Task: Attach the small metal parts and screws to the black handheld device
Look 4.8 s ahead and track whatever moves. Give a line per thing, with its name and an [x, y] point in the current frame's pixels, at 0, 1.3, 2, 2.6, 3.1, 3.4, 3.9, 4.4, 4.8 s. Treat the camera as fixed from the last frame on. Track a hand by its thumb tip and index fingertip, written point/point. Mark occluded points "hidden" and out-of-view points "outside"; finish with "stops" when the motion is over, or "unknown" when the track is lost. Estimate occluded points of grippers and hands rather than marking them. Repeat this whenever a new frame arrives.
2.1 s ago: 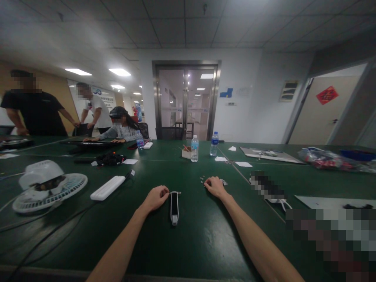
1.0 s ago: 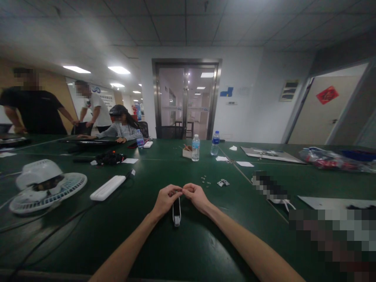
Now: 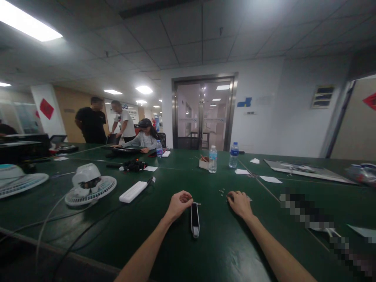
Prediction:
right hand: [229, 197]/[229, 195] [227, 196]/[228, 199] [221, 191]/[220, 190] [200, 201]/[199, 201] [199, 202]/[198, 201] [198, 201]/[199, 200] [202, 199]/[201, 198] [224, 188]/[222, 185] [225, 188]/[222, 186]

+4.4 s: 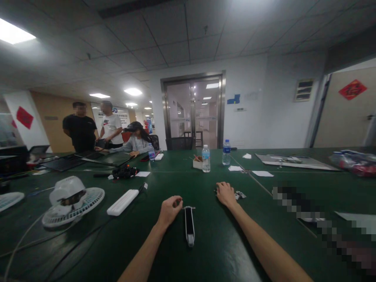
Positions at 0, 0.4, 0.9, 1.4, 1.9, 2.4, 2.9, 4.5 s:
right hand: [218, 188]/[216, 185] [219, 187]/[216, 186] [221, 189]/[219, 187] [198, 194]/[196, 188] [184, 197]/[185, 192] [183, 195]/[184, 193] [206, 192]/[206, 191] unknown

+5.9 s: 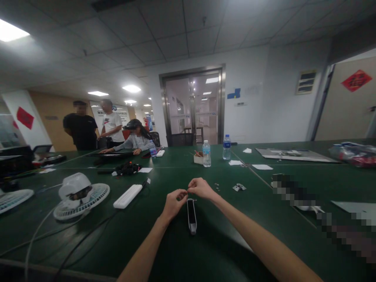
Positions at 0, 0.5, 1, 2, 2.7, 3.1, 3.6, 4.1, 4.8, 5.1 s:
left hand: [187, 196]/[188, 194] [186, 195]/[188, 193] [185, 197]/[186, 196] [183, 201]/[184, 200] [184, 202]/[185, 201] [184, 201]/[184, 204] [184, 202]/[185, 200] [184, 205]/[185, 201] stops
right hand: [189, 190]/[189, 188] [187, 192]/[188, 190] [186, 196]/[186, 192] [197, 200]/[197, 202] stops

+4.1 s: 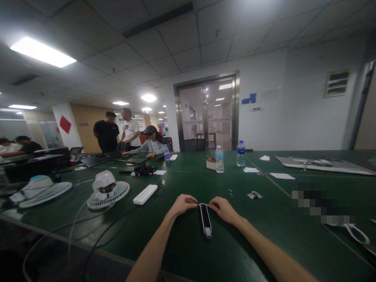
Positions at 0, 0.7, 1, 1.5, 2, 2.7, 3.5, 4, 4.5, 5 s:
right hand: [210, 205]/[210, 208] [210, 204]/[209, 208] [210, 205]/[209, 208] [210, 205]/[210, 207] [210, 204]/[210, 207] [210, 204]/[210, 207] [209, 204]/[210, 207] [209, 204]/[210, 207] [211, 201]/[210, 203] [254, 192]/[255, 192]

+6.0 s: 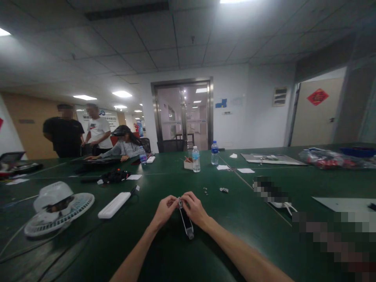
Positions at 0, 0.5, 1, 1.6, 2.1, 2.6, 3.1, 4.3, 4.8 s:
black handheld device with silver frame: [186, 219] [186, 221] [185, 220] [185, 222] [183, 220] [183, 220] [183, 220] [177, 219] [178, 219]
small metal hinge: [180, 202] [171, 208] [172, 208] [174, 209] [174, 211] [175, 210] hidden hidden hidden
small metal hinge: [224, 190] [224, 190] [224, 190] [224, 190] [224, 190] [206, 194] [187, 199] [192, 201] [191, 201]
left hand: [179, 200]/[179, 203] [170, 202]/[169, 208] [173, 203]/[171, 211] [174, 205]/[171, 212] [174, 205]/[173, 208] [175, 208]/[175, 209] [176, 206]/[174, 208] [172, 206]/[170, 208] [173, 206]/[170, 208]
right hand: [184, 200]/[180, 199] [188, 203]/[188, 206] [189, 205]/[187, 207] [187, 206]/[185, 208] [201, 194]/[200, 189] [217, 190]/[218, 191] [184, 204]/[182, 201] stops

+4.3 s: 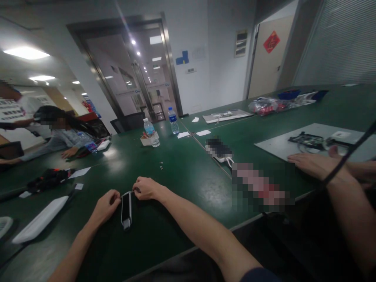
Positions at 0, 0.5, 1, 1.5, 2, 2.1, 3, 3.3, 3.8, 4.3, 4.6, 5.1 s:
black handheld device with silver frame: [126, 209] [127, 209] [137, 205] stops
small metal hinge: [136, 189] [137, 188] [142, 188] [144, 186] [142, 188] stops
left hand: [120, 198]/[119, 200] [122, 198]/[120, 200] [125, 197]/[124, 199] [124, 197]/[126, 199] stops
right hand: [135, 192]/[133, 193] [133, 193]/[133, 191] [140, 189]/[138, 188] [141, 189]/[139, 188] [141, 189]/[137, 187] [141, 189]/[137, 188] [141, 186]/[138, 184] [161, 172]/[163, 169] [165, 172]/[166, 172] [153, 178]/[153, 178] [140, 186]/[139, 188] [140, 187]/[140, 190]

